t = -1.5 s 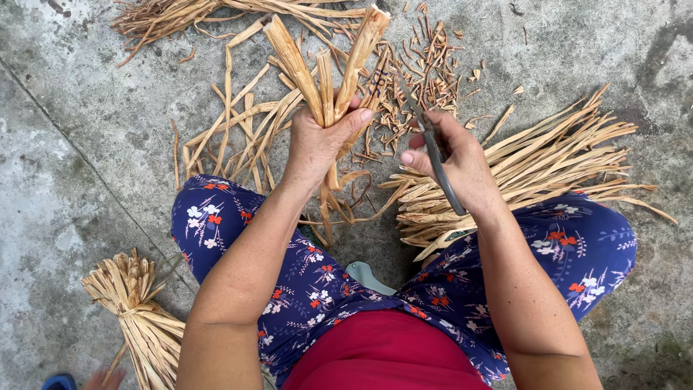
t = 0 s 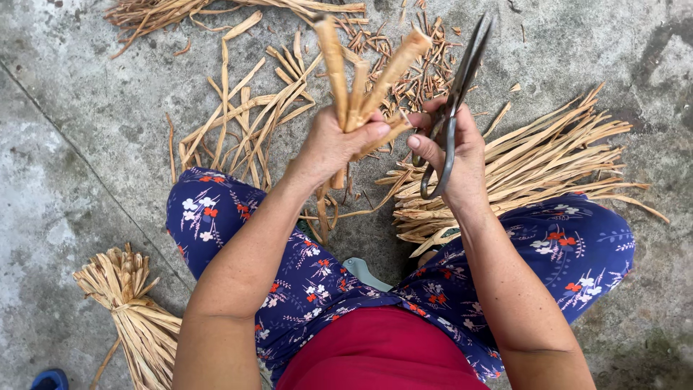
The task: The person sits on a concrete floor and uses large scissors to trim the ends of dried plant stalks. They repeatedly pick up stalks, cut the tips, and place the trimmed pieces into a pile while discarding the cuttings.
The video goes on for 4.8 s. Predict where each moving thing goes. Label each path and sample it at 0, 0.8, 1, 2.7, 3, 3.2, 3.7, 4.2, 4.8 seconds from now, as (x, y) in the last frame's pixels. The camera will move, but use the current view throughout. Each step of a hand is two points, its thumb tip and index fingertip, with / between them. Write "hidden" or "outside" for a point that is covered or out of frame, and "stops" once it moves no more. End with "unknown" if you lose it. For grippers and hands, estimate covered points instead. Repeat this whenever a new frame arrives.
handful of thick dried stalks: (350, 114) (270, 87) (254, 88) outside outside (169, 248) (213, 248) (154, 269) (163, 120)
large black-handled scissors: (452, 108) outside outside hidden hidden hidden hidden hidden hidden
large scissors with gray and yellow handles: hidden (195, 238) (195, 238) (195, 238) (195, 238) (195, 238) (195, 238) (171, 223) (252, 78)
left hand: (384, 128)/(381, 122) (303, 79)/(306, 77) (286, 75)/(291, 75) outside (12, 291)/(2, 294) (183, 244)/(182, 249) (228, 242)/(219, 251) (180, 257)/(180, 255) (222, 138)/(222, 116)
right hand: (410, 139)/(427, 112) outside outside (319, 105)/(315, 104) (346, 151)/(341, 147) (360, 157)/(357, 154) (365, 166)/(361, 161) (332, 155)/(328, 151) (282, 135)/(291, 75)

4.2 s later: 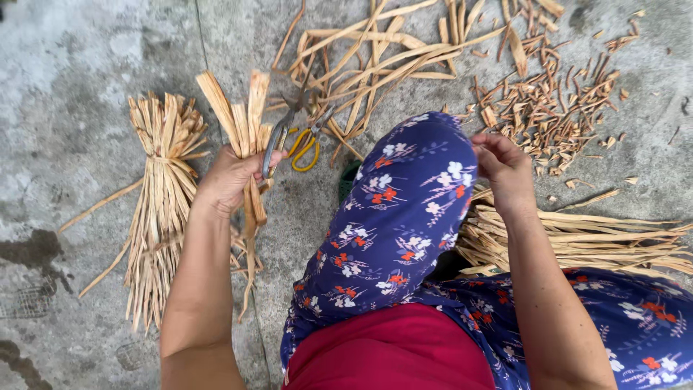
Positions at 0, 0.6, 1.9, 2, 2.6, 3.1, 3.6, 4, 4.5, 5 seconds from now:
handful of thick dried stalks: (248, 152) (521, 43) (580, 74) (586, 87) (592, 126) (593, 127) (595, 129) (586, 133) (595, 141) (586, 128)
large scissors with gray and yellow handles: (290, 117) (648, 61) outside outside (675, 173) (648, 176) (655, 171) outside outside outside
left hand: (280, 155)/(275, 152) (556, 103)/(565, 77) (610, 98)/(587, 111) (611, 115)/(590, 126) (616, 140)/(600, 157) (614, 146)/(604, 165) (626, 150)/(605, 165) (614, 147)/(583, 169) (611, 178)/(611, 147) (609, 164)/(598, 145)
right hand: (478, 148)/(474, 141) (583, 132)/(632, 74) (639, 181)/outside (649, 174)/outside (616, 186)/(679, 139) (601, 180)/(634, 148) (606, 177)/(635, 147) (639, 171)/(649, 152) (621, 156)/(686, 139) (669, 163)/outside

